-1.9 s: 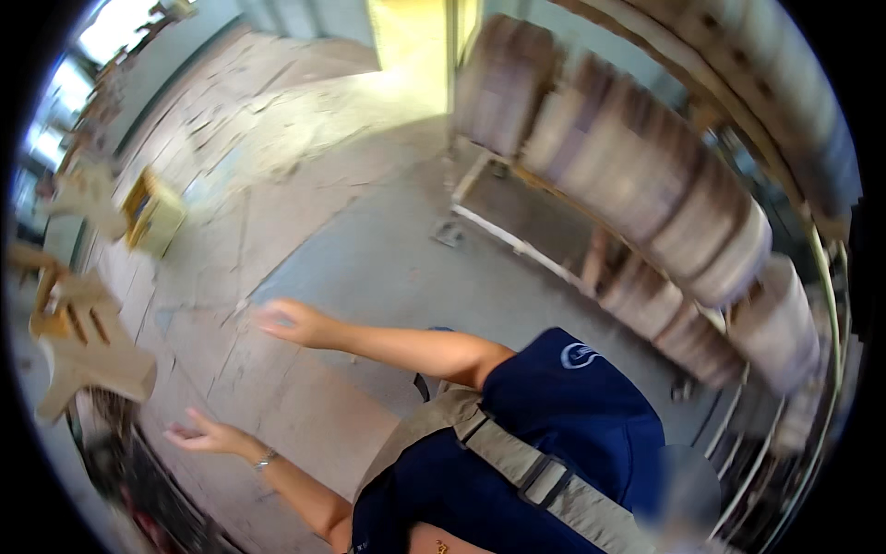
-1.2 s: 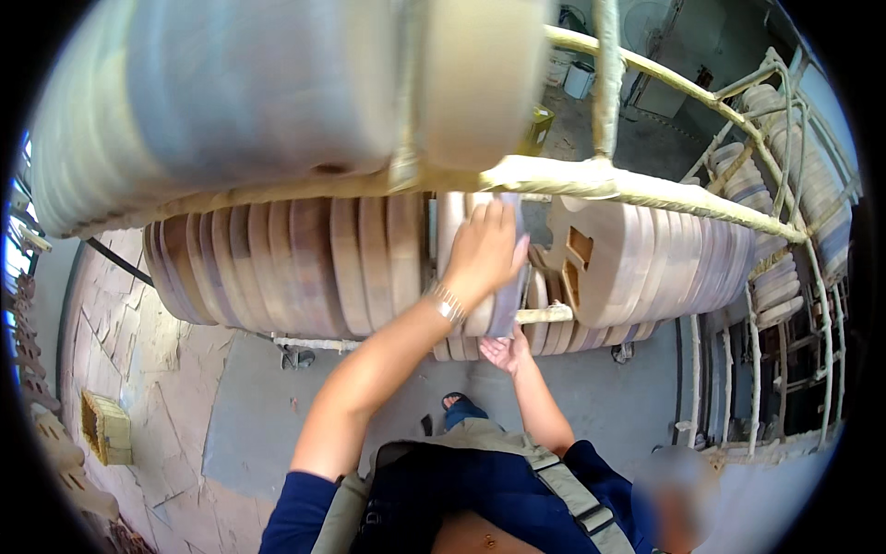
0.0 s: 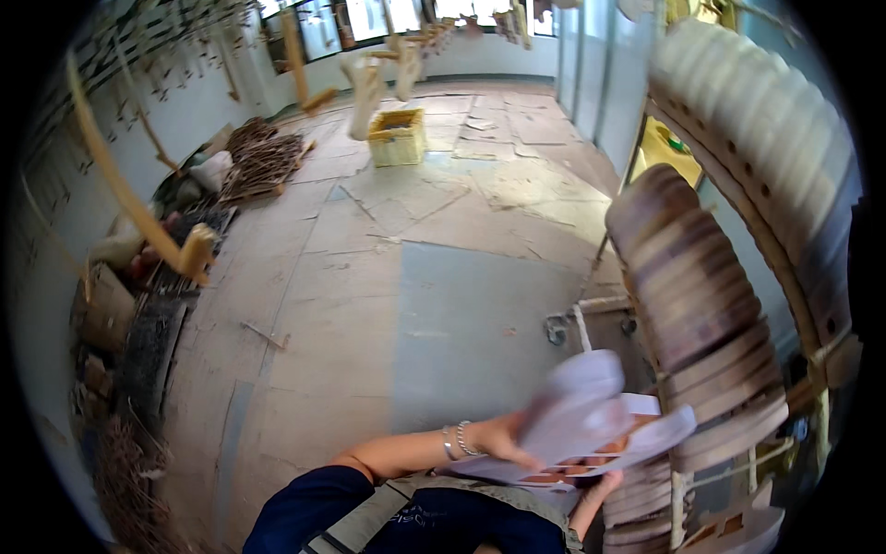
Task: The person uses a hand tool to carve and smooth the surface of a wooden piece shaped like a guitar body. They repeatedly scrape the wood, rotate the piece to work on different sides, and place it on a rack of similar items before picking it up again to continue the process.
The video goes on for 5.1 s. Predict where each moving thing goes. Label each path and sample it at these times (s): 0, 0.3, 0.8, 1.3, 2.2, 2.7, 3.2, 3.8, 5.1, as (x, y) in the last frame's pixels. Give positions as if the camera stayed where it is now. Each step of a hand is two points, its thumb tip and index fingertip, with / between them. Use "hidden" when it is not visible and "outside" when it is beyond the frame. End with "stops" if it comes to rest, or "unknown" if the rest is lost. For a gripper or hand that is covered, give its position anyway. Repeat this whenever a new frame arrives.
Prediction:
lilac guitar body with brown cavities: (588, 429) (434, 351) (307, 229) (313, 170) (351, 152) (416, 84) stops
cream guitar body: hidden hidden hidden hidden hidden (733, 448) (727, 446) (607, 465) (309, 182)
tan coated hanging hook: (295, 62) (295, 62) (311, 44) (344, 25) (372, 18) stops
tan coated hanging hook: (125, 194) (125, 194) (125, 194) (125, 194) (125, 194) (125, 194) (125, 194) (125, 194) (361, 43)
left hand: (540, 476)/(576, 417) (373, 381)/(354, 306) (302, 217)/(270, 195) (311, 145)/(283, 118) (318, 115)/(321, 116) (528, 274)/(531, 268) (762, 435)/(772, 407) (534, 487)/(554, 449) (293, 168)/(265, 139)
right hand: (612, 468)/(605, 455) (490, 326)/(498, 305) (311, 114)/(316, 69) (371, 91)/(356, 69) (449, 235)/(459, 224) (608, 485)/(605, 478) (636, 496)/(625, 485) (639, 486)/(632, 462) (366, 100)/(352, 86)

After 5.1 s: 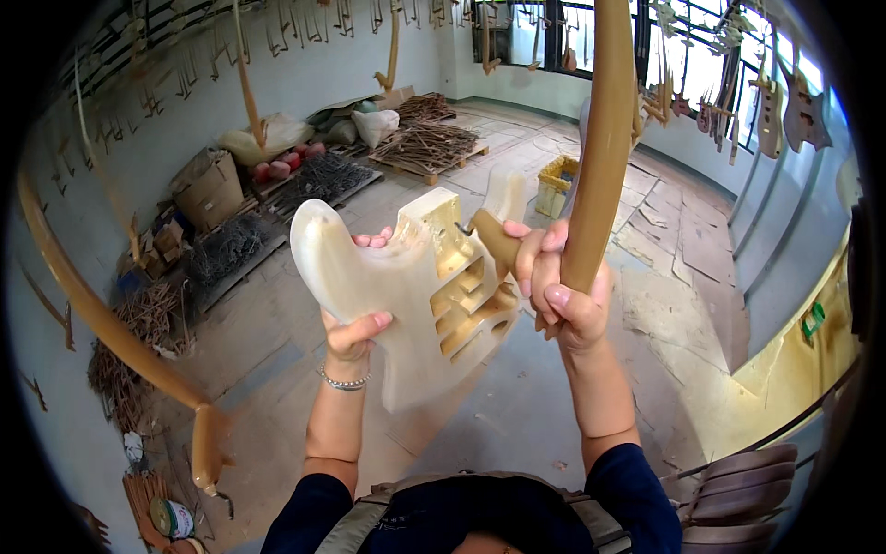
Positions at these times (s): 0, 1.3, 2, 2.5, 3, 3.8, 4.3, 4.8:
cream guitar body: (418, 298) (485, 195) (592, 159) stops
cream guitar body: (730, 544) (730, 544) (721, 544) (642, 516) (509, 461) (353, 320) (399, 297) (412, 229)
tan coated hanging hook: (605, 152) (632, 79) stops
tan coated hanging hook: (104, 325) (104, 325) (104, 325) (104, 325) (104, 325) (402, 213) (564, 160) (657, 156)
left hand: (381, 317)/(357, 230) (612, 325)/(614, 302) (743, 546)/(748, 526) (563, 540)/(585, 509) (484, 494)/(490, 430) (313, 360)/(276, 275) (351, 328)/(338, 225) (327, 202)/(333, 186)
right hand: (556, 289)/(544, 235) (657, 531)/(657, 517) outside/(619, 553) (633, 538)/(631, 523) (562, 467)/(588, 440) (484, 341)/(457, 240) (526, 288)/(504, 208) (570, 398)/(577, 370)

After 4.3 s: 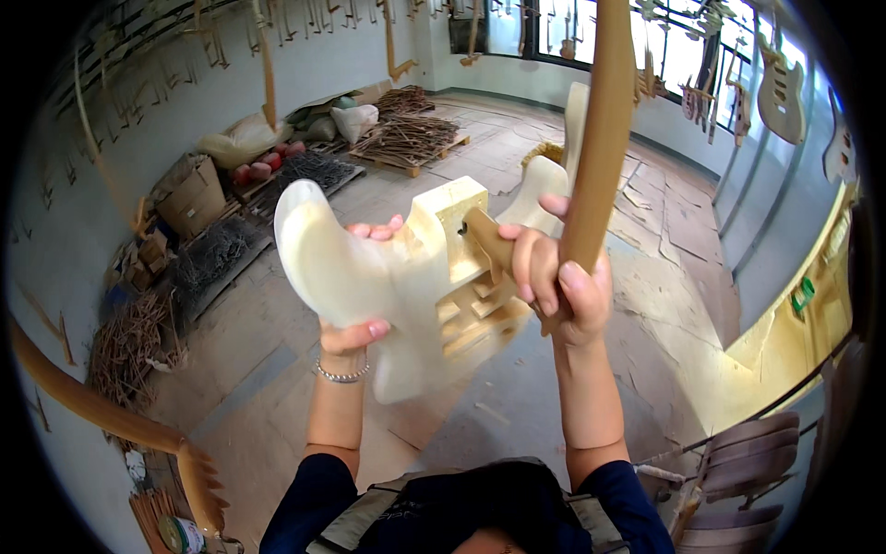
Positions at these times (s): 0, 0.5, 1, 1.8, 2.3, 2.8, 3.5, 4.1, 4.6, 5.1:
cream guitar body: (415, 288) (413, 221) (531, 203) stops
lilac-edged slotted guitar body: (744, 464) (744, 464) (730, 464) (675, 466) (575, 439) (333, 390) (330, 348) (377, 323) (443, 298) (613, 352)
tan coated hanging hook: (604, 145) (628, 74) stops
tan coated hanging hook: (90, 402) (90, 402) (90, 402) (90, 402) (90, 402) (90, 402) (378, 300) (543, 193) (581, 153) (627, 87)
left hand: (379, 323)/(358, 215) (330, 195)/(334, 179) (762, 461)/(771, 451) (692, 469)/(705, 442) (594, 462)/(607, 419) (442, 457)/(409, 419) (271, 391)/(233, 296) (329, 353)/(329, 218) (409, 303)/(398, 176) (555, 294)/(534, 219)
right hand: (569, 267)/(540, 191) (589, 377)/(592, 349) (648, 518)/(646, 511) (681, 497)/(677, 475) (628, 453)/(627, 427) (326, 419)/(298, 326) (479, 380)/(457, 316) (510, 313)/(500, 239) (571, 238)/(579, 201) (594, 467)/(592, 458)

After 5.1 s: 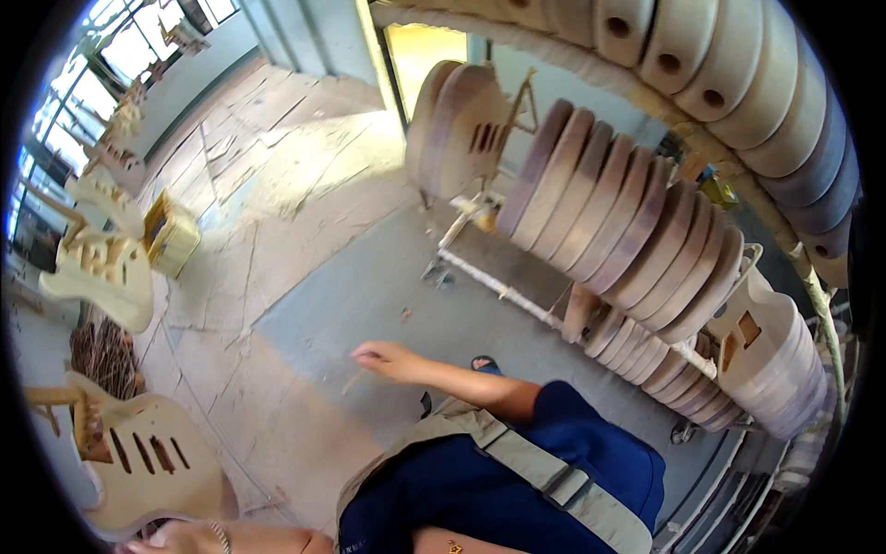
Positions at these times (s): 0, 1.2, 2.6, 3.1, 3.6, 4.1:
lilac guitar body with brown cavities: (533, 166) (476, 215) outside outside (183, 512) (88, 384)
right hand: (359, 363)/(354, 358) (492, 266)/(469, 262) unknown

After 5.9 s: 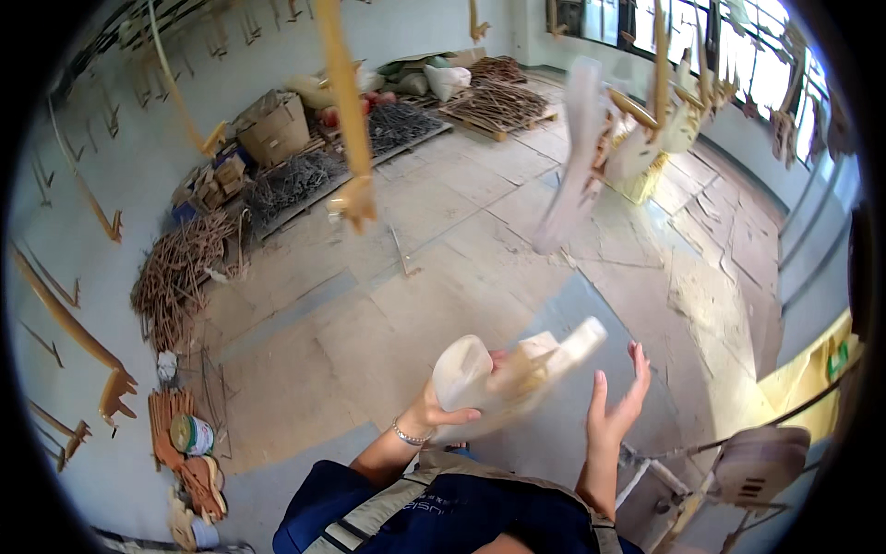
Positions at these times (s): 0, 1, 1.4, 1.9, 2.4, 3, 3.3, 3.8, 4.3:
cream slotted guitar body: (505, 381) (375, 252) (399, 221) (441, 187) (562, 170) stops
grey and cream guitar body: outside outside outside outside outside (711, 532) (699, 543) (610, 490) (444, 445)
tan coated hanging hook: (343, 97) (539, 79) (575, 58) (638, 47) stops
left hand: (482, 417)/(489, 358) (322, 267)/(313, 192) (334, 240)/(335, 153) (351, 166)/(358, 116) (694, 497)/(708, 486) (735, 548)/(745, 528) (691, 553)/(711, 524) (533, 515)/(570, 471) (412, 470)/(410, 416)
right hand: (582, 391)/(611, 360) (450, 190)/(464, 142) (489, 182)/(501, 136) (532, 276)/(580, 240) (583, 534)/(587, 524) outside (627, 553)/(637, 533) (604, 516)/(610, 500) (512, 447)/(563, 415)

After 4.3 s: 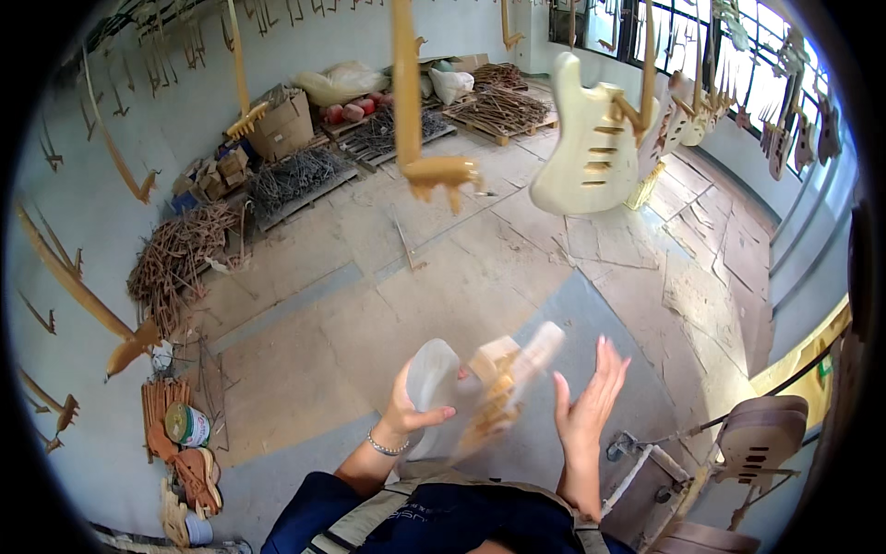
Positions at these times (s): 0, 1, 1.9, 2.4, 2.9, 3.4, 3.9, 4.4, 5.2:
grey and cream guitar body: (473, 395) (359, 204) (554, 202) (554, 202) (554, 202) (554, 202) (554, 202) (554, 202) hidden
cream guitar body: (721, 536) (721, 536) (721, 536) (718, 524) (710, 520) (614, 456) (461, 409) (306, 331) (329, 232)
tan coated hanging hook: (406, 90) (528, 77) (592, 63) (592, 63) (592, 63) (592, 63) hidden hidden hidden
tan coated hanging hook: (76, 291) (76, 291) (76, 291) (76, 291) (76, 291) (76, 291) (76, 291) (362, 175) (488, 116)
left hand: (450, 413)/(448, 359) (297, 215)/(298, 143) (526, 296)/(545, 252) (743, 531)/(752, 515) (705, 521)/(710, 497) (539, 455)/(568, 425) (431, 448)/(429, 388) (259, 353)/(237, 292) (289, 278)/(285, 172)
right hand: (539, 389)/(585, 350) (439, 193)/(442, 134) (545, 450)/(552, 442) outside/(557, 550) (635, 525)/(633, 501) (600, 492)/(613, 479) (519, 416)/(555, 378) (358, 177)/(385, 88) (423, 249)/(425, 136)

